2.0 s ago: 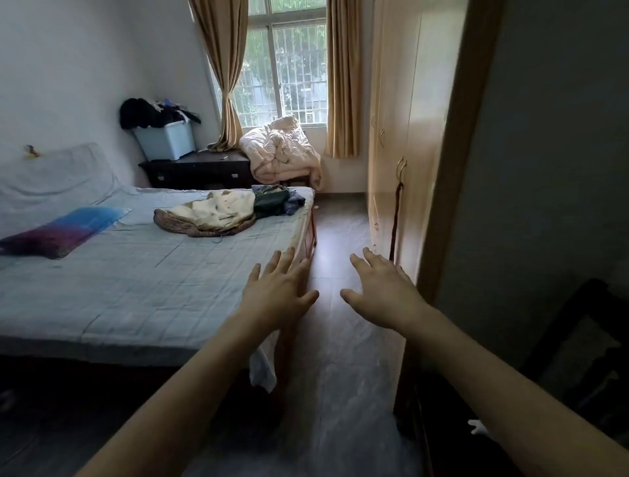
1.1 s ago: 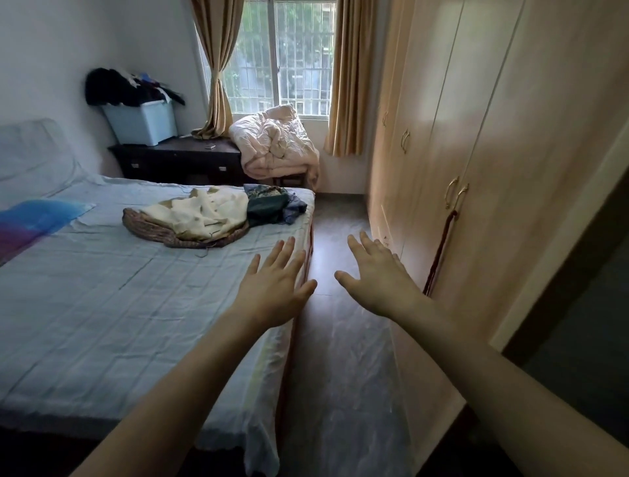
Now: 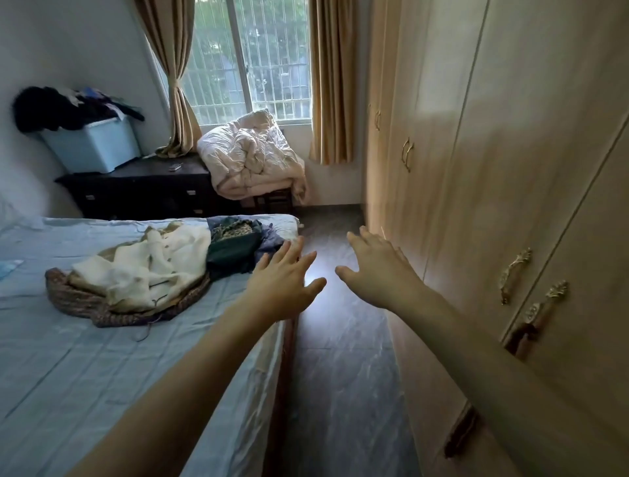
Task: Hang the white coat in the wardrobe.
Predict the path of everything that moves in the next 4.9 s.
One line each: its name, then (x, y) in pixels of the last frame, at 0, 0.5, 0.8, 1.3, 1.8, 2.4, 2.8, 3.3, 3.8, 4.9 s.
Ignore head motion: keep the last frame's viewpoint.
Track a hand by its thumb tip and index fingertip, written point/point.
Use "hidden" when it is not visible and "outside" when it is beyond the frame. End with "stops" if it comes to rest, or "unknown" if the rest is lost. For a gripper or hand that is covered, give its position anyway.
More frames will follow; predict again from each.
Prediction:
left hand: (326, 275)/(317, 245) (287, 188)/(285, 171) (284, 179)/(283, 165) (301, 144)/(298, 134) (305, 136)/(302, 128) (300, 123)/(298, 117) (310, 121)/(307, 116) (299, 113)/(294, 108) (259, 112)/(252, 107) (195, 132)/(183, 131)
right hand: (336, 263)/(348, 227) (300, 183)/(309, 161) (297, 169)/(304, 151) (315, 141)/(319, 126) (315, 132)/(318, 120) (308, 120)/(312, 111) (316, 116)/(319, 109) (303, 110)/(302, 105) (264, 110)/(259, 104) (195, 128)/(183, 125)

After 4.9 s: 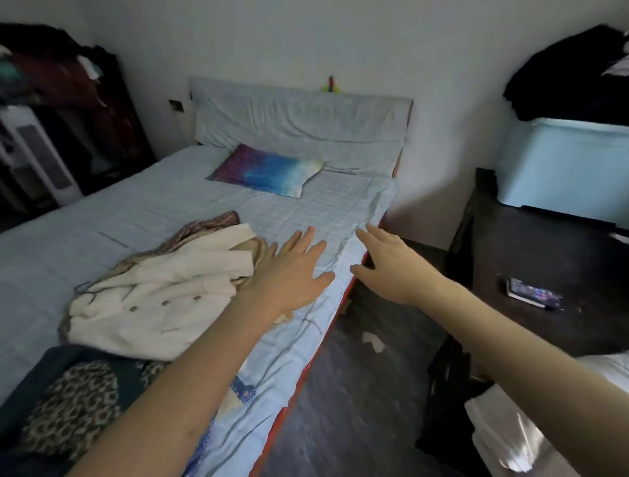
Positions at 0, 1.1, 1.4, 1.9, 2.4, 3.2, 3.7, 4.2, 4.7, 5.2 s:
white coat on purple hanger: (167, 295) (167, 295) (167, 295) (167, 295) (167, 295) (148, 285) (145, 207) (175, 174) (179, 134) (158, 102)
left hand: (333, 268)/(325, 235) (185, 220)/(169, 210) (171, 232)/(152, 228) (152, 265)/(135, 265) (136, 312)/(131, 314) (109, 300)/(91, 311) (126, 251)/(124, 250) (159, 203)/(141, 194) (101, 177)/(68, 165) (65, 125)/(43, 119)
right hand: (349, 263)/(356, 224) (196, 205)/(188, 188) (175, 210)/(164, 195) (167, 232)/(154, 224) (155, 269)/(145, 262) (153, 284)/(149, 279) (119, 233)/(122, 228) (128, 193)/(125, 185) (158, 145)/(139, 139) (138, 110)/(112, 80)

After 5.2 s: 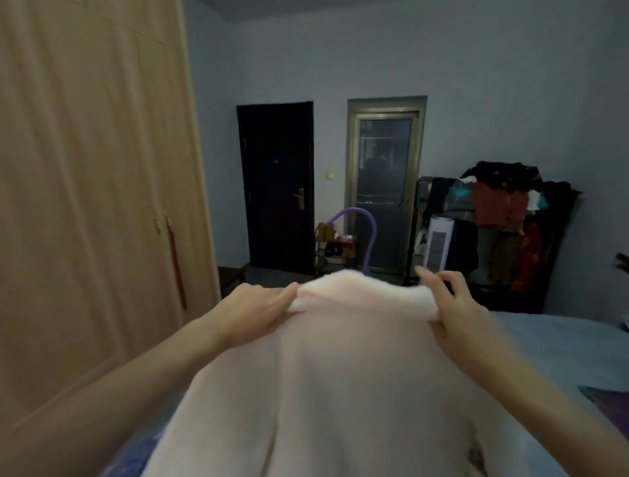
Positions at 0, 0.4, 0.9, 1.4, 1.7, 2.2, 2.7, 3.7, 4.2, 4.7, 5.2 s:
white coat on purple hanger: (344, 403) (258, 389) outside hidden hidden hidden hidden hidden hidden outside outside
wooden wardrobe door with brass handle: (25, 197) (25, 197) (25, 197) (25, 197) (25, 197) (25, 197) (25, 197) outside outside outside outside
left hand: (294, 313)/(297, 292) (169, 305)/(175, 274) outside unknown
right hand: (428, 320)/(418, 273) (326, 312)/(321, 275) (19, 344)/(8, 292) unknown

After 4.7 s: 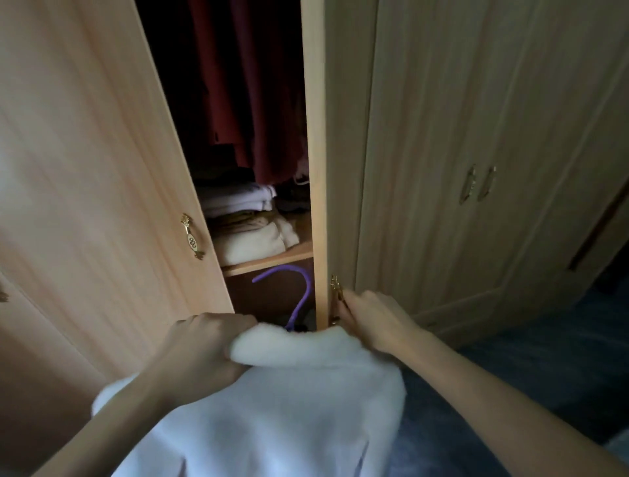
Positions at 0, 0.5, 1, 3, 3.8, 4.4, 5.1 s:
white coat on purple hanger: (280, 423) (387, 426) (312, 389) hidden hidden hidden (86, 279)
wooden wardrobe door with brass handle: (339, 167) (422, 154) outside stops
wooden wardrobe door with brass handle: (93, 182) (93, 182) (93, 182) hidden hidden outside outside
left hand: (252, 357)/(257, 336) (343, 360)/(341, 332) (277, 322)/(281, 297) unknown
right hand: (337, 308)/(338, 309) (475, 305)/(472, 311) (345, 319)/(349, 316) unknown

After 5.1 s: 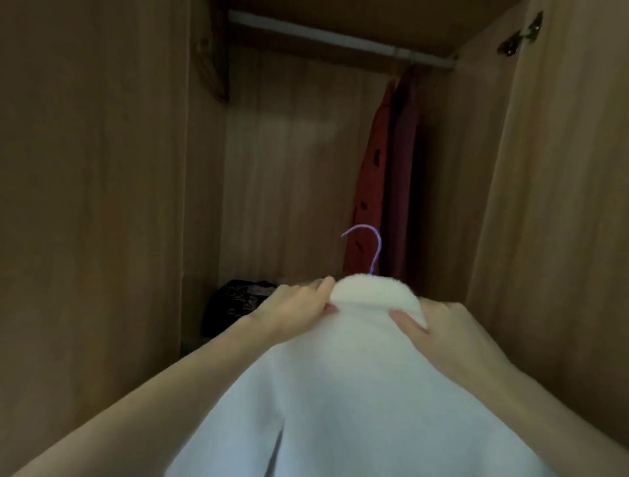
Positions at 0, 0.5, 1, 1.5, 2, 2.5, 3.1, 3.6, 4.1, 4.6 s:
white coat on purple hanger: (359, 403) (346, 252) (331, 184) (363, 161) (413, 157) (435, 159) (427, 173) (430, 202) stops
left hand: (337, 305)/(327, 288) (332, 181)/(324, 168) (314, 110)/(307, 103) (349, 108)/(343, 96) (403, 119)/(403, 112) (424, 126)/(420, 115) (412, 151)/(410, 136) (390, 224)/(397, 214) (355, 279)/(359, 267) (337, 321)/(336, 304)
right hand: (395, 313)/(407, 321) (376, 186)/(390, 190) (345, 111)/(354, 108) (374, 78)/(375, 73) (441, 84)/(444, 79) (450, 84)/(451, 78) (437, 99)/(442, 85) (411, 219)/(418, 205) (385, 275)/(395, 258) (363, 318)/(368, 300)

